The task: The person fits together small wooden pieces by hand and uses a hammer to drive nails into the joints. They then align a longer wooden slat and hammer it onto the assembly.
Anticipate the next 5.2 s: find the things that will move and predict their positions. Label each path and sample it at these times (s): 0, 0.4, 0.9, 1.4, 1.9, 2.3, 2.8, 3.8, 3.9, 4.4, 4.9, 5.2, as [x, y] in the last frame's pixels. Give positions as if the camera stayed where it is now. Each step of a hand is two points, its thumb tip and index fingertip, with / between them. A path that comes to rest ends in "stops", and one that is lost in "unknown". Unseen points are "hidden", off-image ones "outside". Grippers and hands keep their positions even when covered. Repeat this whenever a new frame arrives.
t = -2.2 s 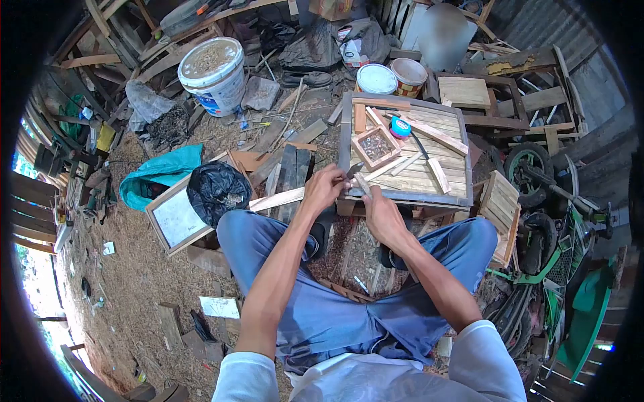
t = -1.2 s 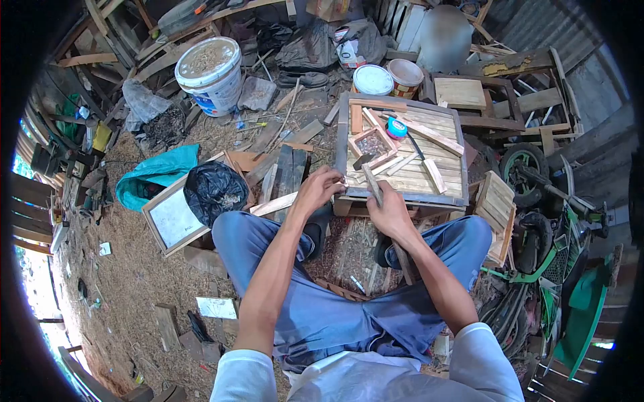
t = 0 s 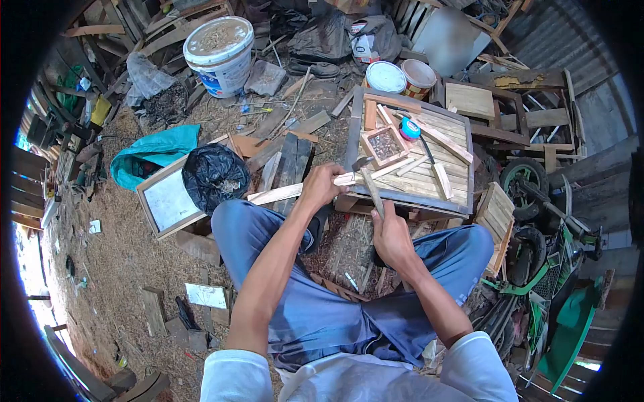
wooden-handled hammer: [378, 203] [375, 207] [378, 205] [378, 203] [373, 205] [375, 204] [388, 193] [387, 196] [384, 195] [383, 199] [384, 196] [392, 190]
right hand: [375, 213]/[382, 214] [373, 217]/[380, 215] [376, 213]/[382, 211] [376, 212]/[381, 209] [373, 214]/[379, 211] [375, 211]/[382, 211] [380, 205]/[386, 207] [382, 206]/[390, 205] [381, 206]/[388, 207] [382, 207]/[387, 207] [382, 205]/[387, 207] [386, 200]/[392, 199]

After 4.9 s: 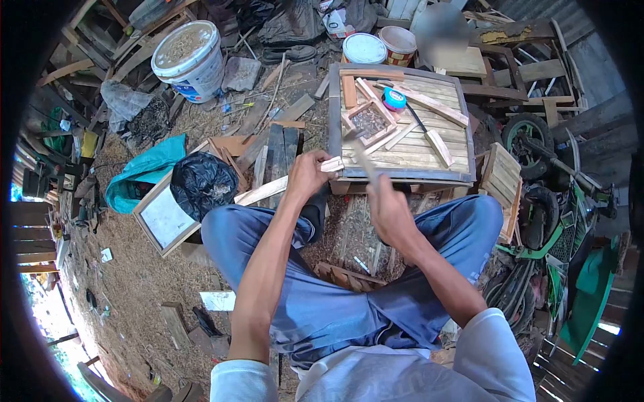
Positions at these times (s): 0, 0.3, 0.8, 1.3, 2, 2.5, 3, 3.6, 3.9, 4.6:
wooden-handled hammer: [372, 178] [377, 171] [366, 191] [371, 173] [374, 167] [364, 190] [368, 184] [363, 188] [369, 167] [374, 168]

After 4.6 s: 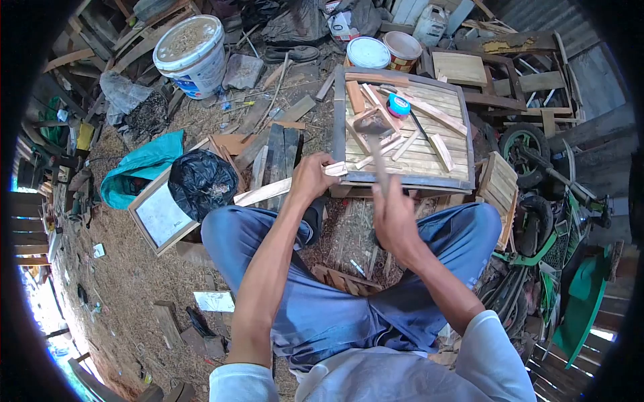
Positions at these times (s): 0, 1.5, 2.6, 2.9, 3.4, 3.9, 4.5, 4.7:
wooden-handled hammer: [381, 174] [503, 227] [505, 210] [503, 208] [495, 210] [497, 218] [480, 224] [486, 221]
long wooden slat assembly: [289, 185] [450, 184] [437, 187] [437, 187] [437, 188] [441, 189] [457, 190] [459, 188]
left hand: [336, 180]/[332, 164] [475, 190]/[471, 178] [470, 187]/[467, 179] stops
right hand: [374, 195]/[382, 193] [499, 226]/[499, 222] [500, 218]/[502, 221] [499, 216]/[502, 218] [495, 218]/[498, 220] [494, 223]/[495, 225] [477, 226]/[478, 230] [482, 223]/[483, 227]

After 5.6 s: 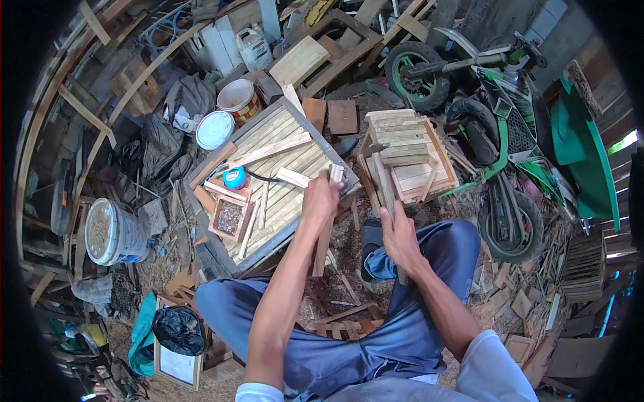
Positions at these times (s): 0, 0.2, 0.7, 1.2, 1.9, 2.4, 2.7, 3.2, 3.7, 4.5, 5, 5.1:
wooden-handled hammer: [388, 203] [389, 202] [386, 207] [385, 202] [383, 198] [380, 188] [378, 190] [378, 194] [376, 199] [380, 185] [373, 203] [373, 196]
long wooden slat assembly: [326, 223] [325, 207] [318, 215] stops
short pale wooden block: [294, 178] [294, 178] [294, 178] [288, 171] [275, 158] stops
right hand: [384, 209]/[388, 209] [384, 208]/[388, 209] [381, 212]/[385, 214] [381, 208]/[387, 207] [383, 210]/[390, 203] [376, 202]/[386, 199] [378, 201]/[387, 198] [376, 209]/[384, 205] [376, 211]/[382, 196] [375, 199]/[384, 192] [372, 213]/[380, 210] [373, 206]/[381, 204]

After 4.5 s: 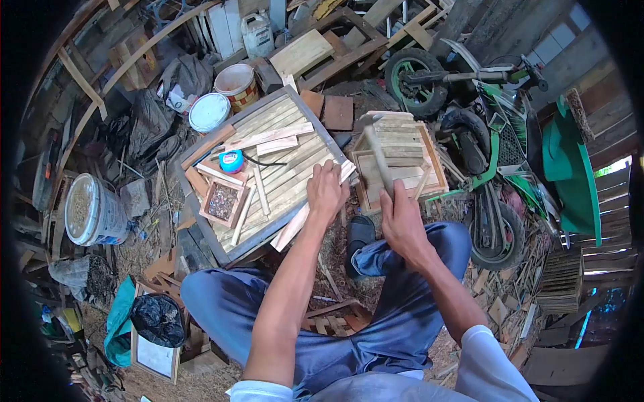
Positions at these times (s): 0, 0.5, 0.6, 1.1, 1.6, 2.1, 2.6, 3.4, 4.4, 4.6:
wooden-handled hammer: [387, 181] [375, 199] [376, 191] [387, 179] [375, 196] [390, 177] [376, 196] [379, 191] [390, 178] [382, 196]
right hand: [382, 193]/[390, 188] [373, 208]/[381, 206] [376, 201]/[383, 200] [379, 194]/[386, 191] [375, 207]/[384, 206] [386, 190]/[393, 190] [379, 203]/[386, 203] [379, 205]/[385, 203] [385, 194]/[392, 194] [379, 203]/[385, 204]

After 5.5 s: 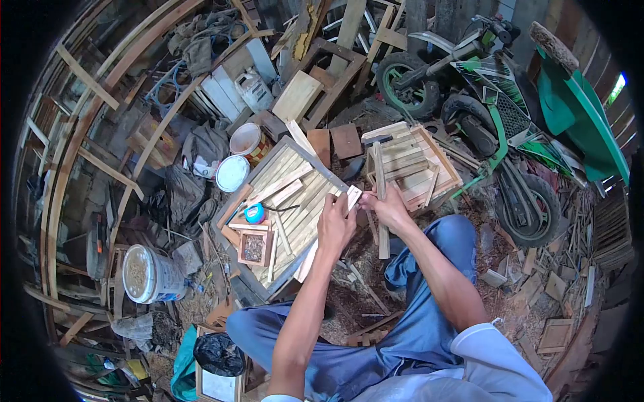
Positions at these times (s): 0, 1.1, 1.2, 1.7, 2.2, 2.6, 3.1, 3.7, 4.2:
wooden-handled hammer: [381, 196] [378, 208] [379, 214] [382, 215] [377, 201] [379, 195] [376, 218] [378, 191] [377, 214]
right hand: [363, 195]/[370, 190] [373, 211]/[379, 211] [374, 219]/[380, 218] [381, 225]/[390, 222] [375, 218]/[384, 214] [372, 214]/[381, 214] [379, 228]/[385, 225] [371, 212]/[379, 210] [378, 220]/[385, 217]

